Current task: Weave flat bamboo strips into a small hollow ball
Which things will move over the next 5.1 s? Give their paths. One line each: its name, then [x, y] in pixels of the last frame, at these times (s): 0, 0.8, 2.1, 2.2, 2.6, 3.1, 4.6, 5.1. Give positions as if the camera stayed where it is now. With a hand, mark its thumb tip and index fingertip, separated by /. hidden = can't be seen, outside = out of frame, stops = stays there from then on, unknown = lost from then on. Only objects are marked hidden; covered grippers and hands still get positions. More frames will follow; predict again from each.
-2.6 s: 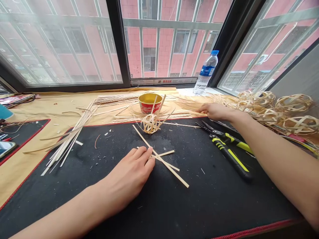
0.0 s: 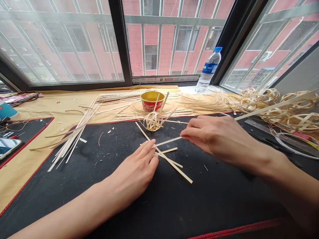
long flat bamboo strip: [217, 125] [192, 140] [182, 146] [181, 145] [178, 144] [173, 144] [170, 152] [170, 152]
left hand: [151, 165]/[158, 158] [151, 165]/[157, 157] [151, 161]/[164, 162] [149, 160]/[161, 161] [150, 158]/[158, 158] [152, 160]/[160, 159] [151, 165]/[154, 156] [150, 166]/[156, 155]
right hand: [187, 136]/[188, 140] [174, 138]/[167, 139] [172, 163]/[160, 149] [171, 164]/[159, 149] [169, 165]/[158, 151] [171, 142]/[164, 142] [164, 141]/[162, 146] [163, 141]/[161, 145]

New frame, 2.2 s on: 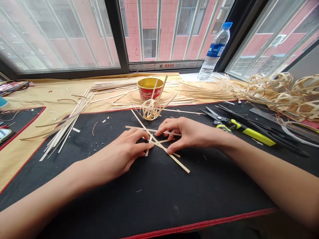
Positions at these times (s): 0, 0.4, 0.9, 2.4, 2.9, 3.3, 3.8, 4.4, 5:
long flat bamboo strip: [178, 134] [175, 133] [170, 133] [167, 142] stops
left hand: [143, 150]/[157, 151] [145, 148]/[153, 148] [146, 149]/[155, 148] [145, 154]/[150, 146] [145, 156]/[152, 145] [144, 154]/[151, 145] [144, 154]/[151, 145] [144, 153]/[153, 147] [141, 146]/[151, 150]
right hand: [167, 154]/[155, 138] [164, 155]/[154, 141] [167, 131]/[160, 132] [160, 131]/[159, 136] [160, 131]/[157, 135] [159, 133]/[154, 135] [159, 135]/[152, 138] [159, 137]/[151, 138] [160, 139]/[151, 138]

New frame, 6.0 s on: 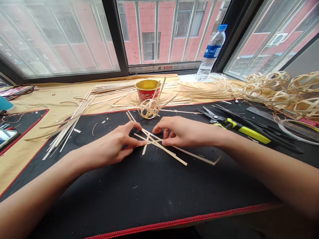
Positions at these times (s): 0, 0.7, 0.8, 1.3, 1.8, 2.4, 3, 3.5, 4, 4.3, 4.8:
left hand: [135, 147]/[148, 148] [134, 146]/[149, 147] [134, 145]/[149, 147] [134, 145]/[149, 146] [134, 146]/[149, 146] [137, 146]/[150, 147] [138, 143]/[141, 144] [138, 139]/[137, 142] [138, 138]/[134, 143] [135, 138]/[136, 141] [132, 137]/[135, 143]
right hand: [164, 142]/[154, 136] [167, 143]/[158, 138] [168, 141]/[158, 137] [166, 140]/[159, 139] [166, 141]/[157, 142] [158, 147]/[147, 153] [161, 149]/[142, 150] [160, 148]/[146, 152] [161, 149]/[143, 148] [166, 147]/[144, 149] [177, 162]/[147, 146]

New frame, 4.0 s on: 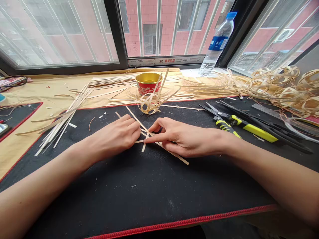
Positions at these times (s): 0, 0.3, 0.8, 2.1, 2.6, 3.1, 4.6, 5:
left hand: [137, 134]/[133, 139] [133, 134]/[135, 138] [131, 133]/[134, 139] [132, 130]/[140, 132] [128, 129]/[142, 132] [135, 131]/[138, 135] [141, 150]/[148, 148] [140, 152]/[149, 143]
right hand: [161, 147]/[142, 145] [167, 145]/[144, 146] [178, 161]/[146, 143] [169, 153]/[146, 143] [168, 153]/[145, 143] [168, 153]/[146, 143] [169, 151]/[147, 145] [168, 152]/[149, 145]

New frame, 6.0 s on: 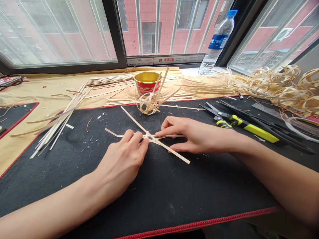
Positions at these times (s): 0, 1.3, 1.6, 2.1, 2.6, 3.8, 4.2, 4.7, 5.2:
left hand: [135, 149]/[146, 145] [138, 152]/[157, 143] [134, 152]/[158, 141] [141, 147]/[149, 134] [143, 147]/[145, 138] [142, 151]/[148, 146] [141, 146]/[147, 144] [140, 144]/[147, 136] [141, 144]/[138, 147]
right hand: [168, 150]/[156, 144] [164, 134]/[164, 138] [164, 139]/[162, 142] [162, 150]/[156, 139] [161, 151]/[150, 138] [162, 152]/[149, 142] [162, 152]/[148, 142] stops

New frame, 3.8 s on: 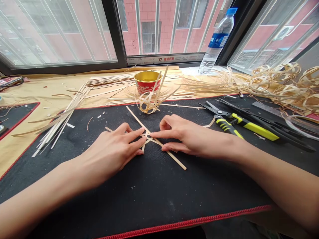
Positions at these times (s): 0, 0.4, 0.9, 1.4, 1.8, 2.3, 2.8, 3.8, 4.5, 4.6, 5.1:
left hand: [142, 149]/[148, 144] [141, 145]/[147, 143] [140, 142]/[147, 134] [141, 142]/[138, 146] [142, 144]/[140, 142] [141, 144]/[140, 141] [141, 144]/[141, 140] [141, 143]/[142, 142] [134, 148]/[161, 143] [135, 149]/[166, 145] [131, 150]/[161, 147]

